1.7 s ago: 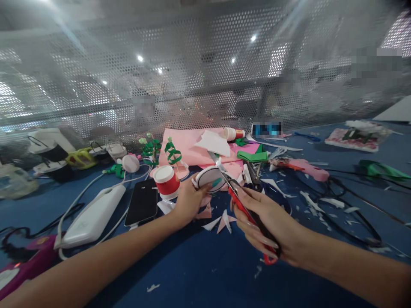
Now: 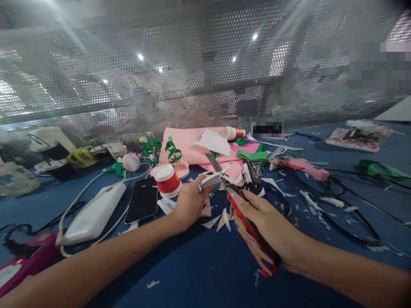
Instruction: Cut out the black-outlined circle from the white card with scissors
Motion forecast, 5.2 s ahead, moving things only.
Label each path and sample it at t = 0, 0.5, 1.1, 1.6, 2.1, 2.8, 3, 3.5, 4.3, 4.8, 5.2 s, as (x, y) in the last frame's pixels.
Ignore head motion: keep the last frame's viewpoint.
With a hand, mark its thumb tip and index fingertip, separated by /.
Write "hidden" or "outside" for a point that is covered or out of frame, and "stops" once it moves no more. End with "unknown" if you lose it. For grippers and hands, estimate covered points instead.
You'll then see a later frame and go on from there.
red and black scissors: (238, 204) (238, 205) (237, 207) (239, 200) (241, 196) (242, 198) (241, 197) (241, 198) (238, 200) (237, 204) (236, 206)
left hand: (211, 186)/(211, 183) (208, 182)/(209, 182) (209, 183)/(209, 182) (211, 183)/(207, 183) (213, 189)/(210, 178) (214, 187)/(211, 174) (214, 186)/(211, 174) (214, 186)/(212, 176) (212, 185)/(210, 180) (210, 186)/(209, 181) (209, 184)/(206, 179)
right hand: (230, 197)/(232, 208) (228, 199)/(233, 211) (228, 200)/(232, 212) (231, 194)/(234, 205) (236, 188)/(246, 206) (237, 189)/(248, 210) (235, 190)/(247, 209) (234, 193)/(243, 207) (233, 193)/(238, 210) (231, 198)/(234, 212) (229, 199)/(232, 212)

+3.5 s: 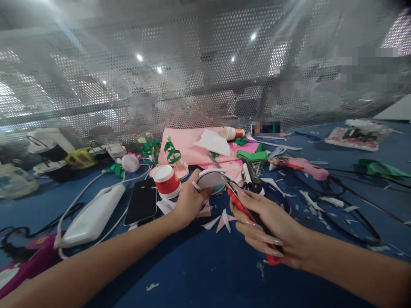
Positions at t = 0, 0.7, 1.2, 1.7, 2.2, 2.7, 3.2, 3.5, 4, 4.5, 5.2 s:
red and black scissors: (240, 199) (238, 201) (237, 205) (235, 207) (236, 206) (235, 206) (241, 197) (240, 198) (239, 199) (239, 198) (237, 204)
right hand: (233, 194)/(243, 209) (232, 194)/(237, 211) (230, 199)/(233, 213) (228, 200)/(231, 213) (228, 198)/(232, 212) (228, 198)/(230, 212) (233, 190)/(240, 207) (233, 191)/(241, 208) (233, 193)/(237, 207) (233, 194)/(239, 210) (230, 198)/(235, 213)

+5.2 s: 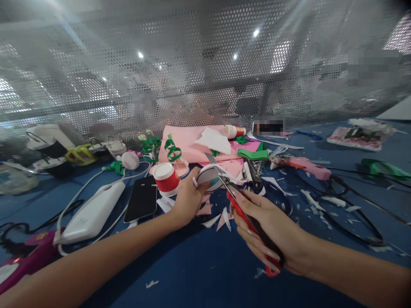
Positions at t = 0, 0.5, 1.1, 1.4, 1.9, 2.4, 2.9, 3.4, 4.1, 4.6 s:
red and black scissors: (238, 202) (239, 205) (243, 195) (243, 196) (242, 197) (241, 199) (240, 200) (240, 196) (240, 199) (238, 201)
left hand: (209, 182)/(209, 179) (206, 180)/(204, 173) (209, 179)/(205, 169) (208, 180)/(205, 171) (210, 185)/(209, 176) (211, 184)/(211, 178) (209, 185)/(209, 182) (213, 182)/(207, 168) (210, 182)/(210, 178) (211, 183)/(210, 178)
right hand: (231, 196)/(236, 212) (230, 198)/(235, 210) (237, 188)/(243, 204) (236, 189)/(245, 207) (236, 190)/(242, 207) (233, 194)/(240, 211) (232, 195)/(236, 206) (232, 190)/(237, 204) (233, 195)/(237, 207) (229, 194)/(234, 206)

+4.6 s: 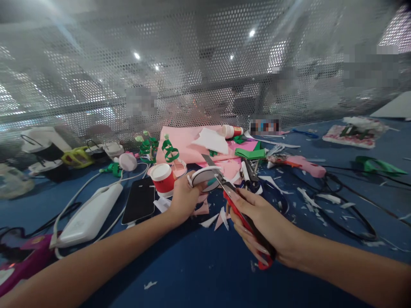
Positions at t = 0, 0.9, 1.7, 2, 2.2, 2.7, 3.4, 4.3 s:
red and black scissors: (234, 200) (234, 205) (233, 204) (239, 190) (238, 194) (238, 195) (237, 197) (236, 200)
right hand: (226, 194)/(231, 206) (226, 197)/(231, 211) (226, 195)/(230, 208) (233, 186)/(238, 200) (230, 189)/(237, 204) (231, 188)/(238, 207) (230, 193)/(235, 204) (228, 195)/(232, 205)

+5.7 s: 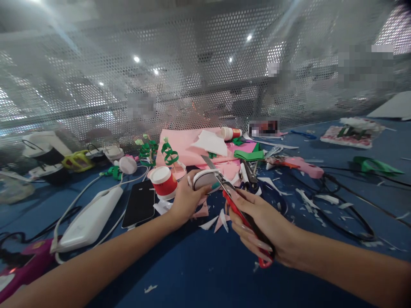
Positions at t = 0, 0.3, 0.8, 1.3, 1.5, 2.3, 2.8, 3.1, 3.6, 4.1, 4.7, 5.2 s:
red and black scissors: (234, 201) (233, 205) (234, 204) (233, 206) (233, 207) (231, 210) (229, 208) (230, 208) (234, 203) (236, 200) (235, 206) (241, 190)
left hand: (213, 186)/(208, 174) (209, 183)/(206, 177) (212, 187)/(211, 181) (212, 190)/(212, 185) (212, 187)/(213, 181) (212, 189)/(213, 185) (212, 190)/(213, 187) (214, 187)/(213, 182) (210, 180)/(207, 175) (210, 184)/(211, 180) stops
right hand: (229, 194)/(232, 207) (226, 198)/(230, 214) (226, 197)/(228, 210) (225, 198)/(227, 211) (225, 199)/(228, 213) (223, 203)/(227, 217) (221, 204)/(226, 215) (223, 203)/(227, 216) (227, 194)/(232, 212) (227, 194)/(231, 205) (227, 198)/(231, 209) (233, 185)/(239, 200)

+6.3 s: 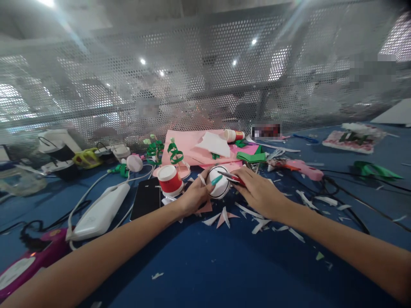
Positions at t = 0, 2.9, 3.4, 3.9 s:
red and black scissors: (238, 180) (236, 195) (234, 196) (235, 192)
white card with black-outlined circle: (218, 181) (216, 192) stops
left hand: (220, 186)/(220, 166) (227, 217)/(221, 185) unknown
right hand: (236, 184)/(229, 178) (248, 189)/(247, 189) (248, 185)/(247, 187) (245, 185)/(247, 187)

